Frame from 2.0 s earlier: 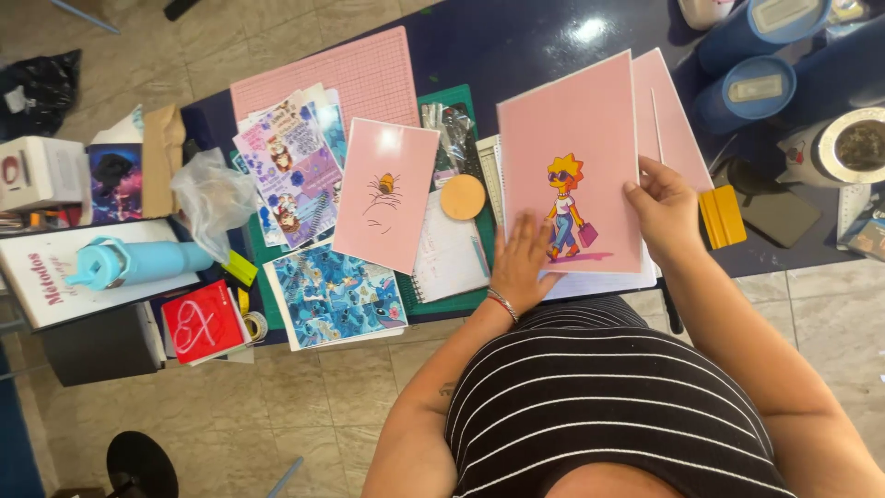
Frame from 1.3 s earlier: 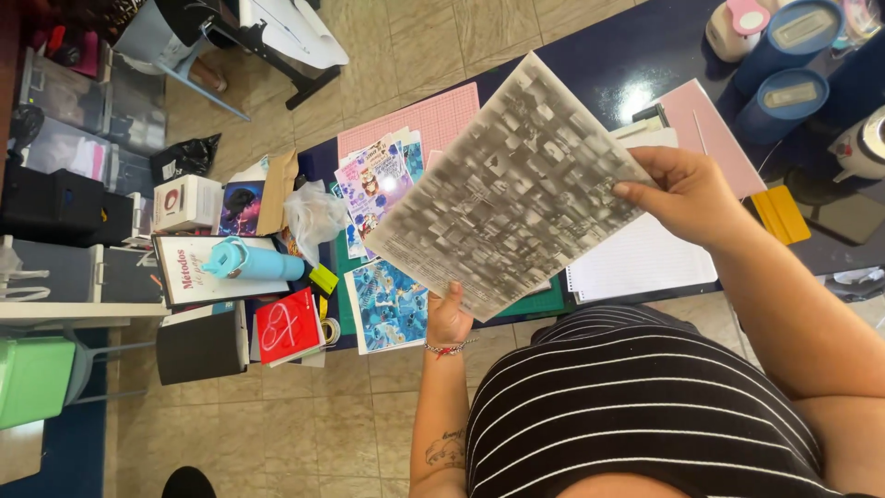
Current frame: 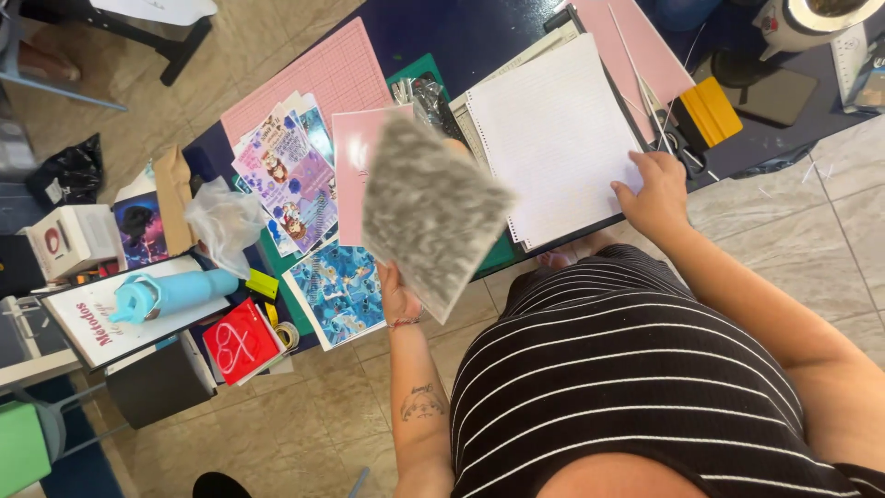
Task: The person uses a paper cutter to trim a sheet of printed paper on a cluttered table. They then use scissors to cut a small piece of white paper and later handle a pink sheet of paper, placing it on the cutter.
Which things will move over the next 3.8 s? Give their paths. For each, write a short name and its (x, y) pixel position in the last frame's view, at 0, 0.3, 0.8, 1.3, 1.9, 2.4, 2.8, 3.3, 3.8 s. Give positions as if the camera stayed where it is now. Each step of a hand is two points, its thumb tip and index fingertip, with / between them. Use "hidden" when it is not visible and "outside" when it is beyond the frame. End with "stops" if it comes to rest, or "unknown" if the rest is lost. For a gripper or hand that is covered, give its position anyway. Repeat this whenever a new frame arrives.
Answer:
printed sheet with pink cartoon front and gray collage back: (431, 214) (435, 192) (527, 143) (539, 136) (552, 163) (520, 157) (381, 236) (387, 251) (554, 153)
stack of white lined paper: (556, 142) (556, 142) (558, 152) (516, 184) (496, 189) (476, 186) (393, 260) (386, 245) (386, 245)
left hand: (389, 256)/(379, 244) (445, 226)/(450, 212) (469, 213)/(472, 206) (480, 208)/(480, 200) (500, 216)/(505, 209) (462, 237)/(470, 230) (356, 290)/(360, 286) (349, 302)/(344, 299) (478, 176)/(457, 162)
right hand: (615, 184)/(633, 152) (599, 166)/(635, 125) (576, 183)/(604, 138) (587, 171)/(608, 162) (592, 215)/(622, 196) (595, 215)/(614, 216) (429, 241)/(433, 227) (514, 242)/(511, 224) (640, 172)/(646, 146)

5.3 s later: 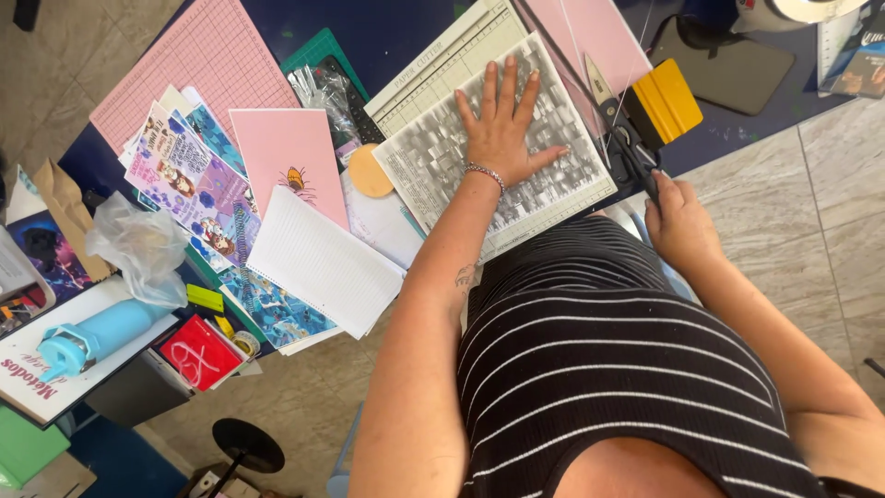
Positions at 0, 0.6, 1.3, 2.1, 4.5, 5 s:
printed sheet with pink cartoon front and gray collage back: (494, 145) (494, 152) (473, 144) (474, 155) hidden hidden
paper cutter's black blade arm: (592, 108) (601, 135) (578, 134) (574, 138) (590, 149) (591, 154)
left hand: (568, 150)/(534, 72) (572, 149)/(539, 65) (558, 143)/(523, 56) (556, 148)/(520, 58) unknown
right hand: (648, 207)/(657, 173) (656, 240)/(660, 189) (640, 251)/(641, 198) (641, 248)/(640, 202) stops

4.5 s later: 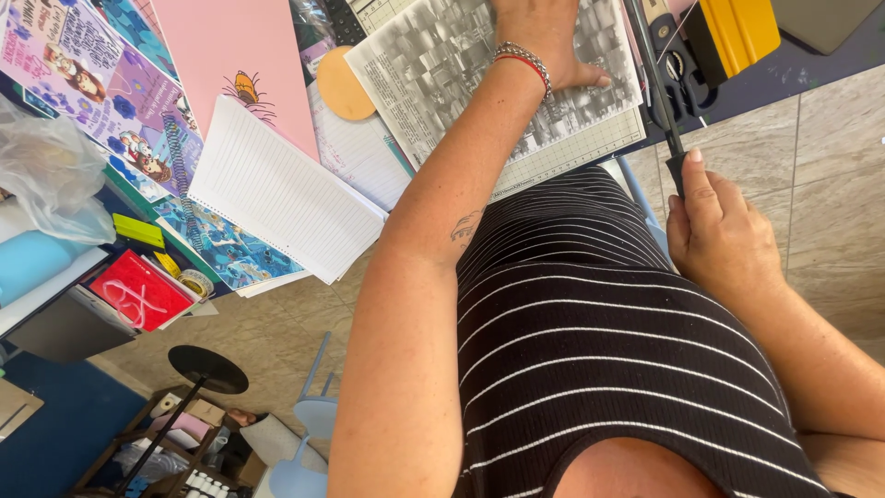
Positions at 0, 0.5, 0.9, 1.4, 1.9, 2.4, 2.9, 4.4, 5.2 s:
right hand: (677, 205)/(696, 155) (677, 204)/(696, 154) (675, 205)/(695, 152) (666, 193)/(685, 151) (664, 186)/(680, 149) (664, 187)/(680, 147) (659, 186)/(676, 149) (659, 176)/(671, 141) (644, 159)/(670, 142)

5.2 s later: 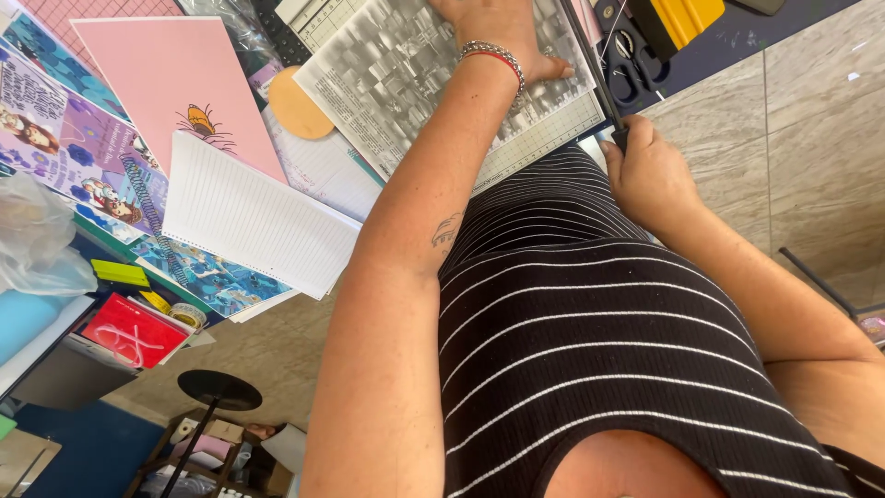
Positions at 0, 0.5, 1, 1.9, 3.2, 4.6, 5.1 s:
paper cutter's black blade arm: (593, 66) (593, 70) (596, 70) (602, 78) (608, 79) stops
left hand: (574, 75)/outside (575, 76)/(519, 2) (579, 69)/(523, 41) (582, 75)/(532, 66) (585, 77)/(535, 69) unknown

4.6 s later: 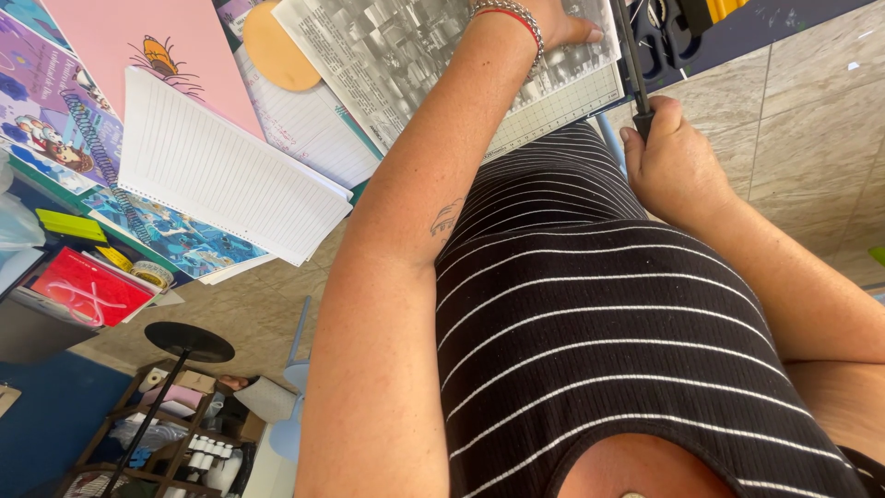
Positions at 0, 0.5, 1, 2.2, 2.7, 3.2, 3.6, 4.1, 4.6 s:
paper cutter's black blade arm: (631, 48) (631, 52) (628, 52) (622, 48) (622, 54) (616, 62) (632, 48) (622, 47) (622, 49)
right hand: (627, 134)/(653, 108) (627, 132)/(653, 108) (624, 131)/(649, 108) (619, 132)/(646, 108) (617, 131)/(644, 106) (614, 120)/(636, 96) (632, 142)/(658, 109) (617, 124)/(644, 100) (616, 124)/(643, 99)

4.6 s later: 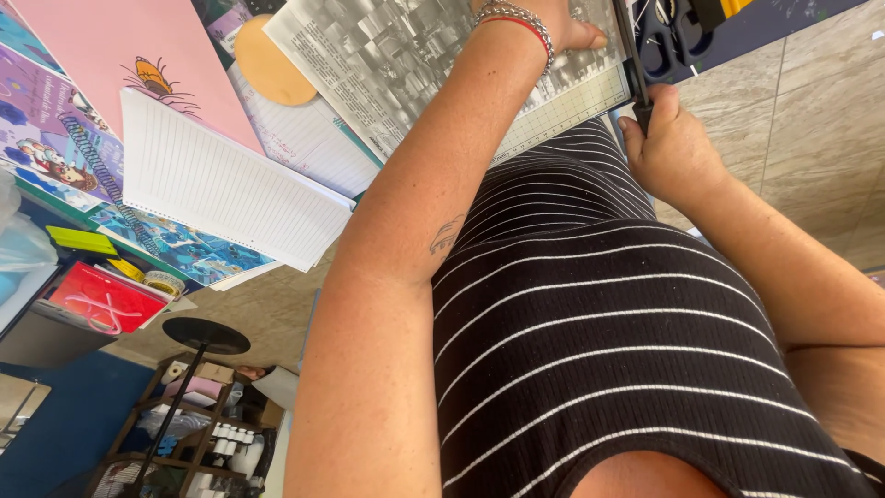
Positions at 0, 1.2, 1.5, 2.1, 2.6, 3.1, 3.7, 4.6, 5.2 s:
printed sheet with pink cartoon front and gray collage back: (442, 37) (431, 39) (426, 17) (398, 95) (380, 169) (321, 148) (419, 150) (392, 200) (396, 230)
paper cutter's black blade arm: (631, 48) (671, 94) stops
black-handled scissors: (664, 25) (664, 25) (664, 25) (664, 25) (664, 25) (664, 25) (693, 80) (817, 383) (802, 370)
left hand: (610, 39)/(549, 43) (428, 114)/(366, 80) (377, 147)/(333, 141) (329, 184)/(308, 166) (289, 238)/(267, 224) (292, 286)/(274, 278) (390, 245)/(351, 240) (361, 361)/(303, 368) (361, 375)/(305, 388)
right hand: (625, 123)/(653, 95) (605, 135)/(621, 108) (559, 159)/(558, 105) (555, 144)/(579, 100) (587, 263)/(593, 242) (669, 56)/(689, 28) (679, 107)/(704, 71) (789, 386)/(718, 278) (775, 373)/(724, 279)

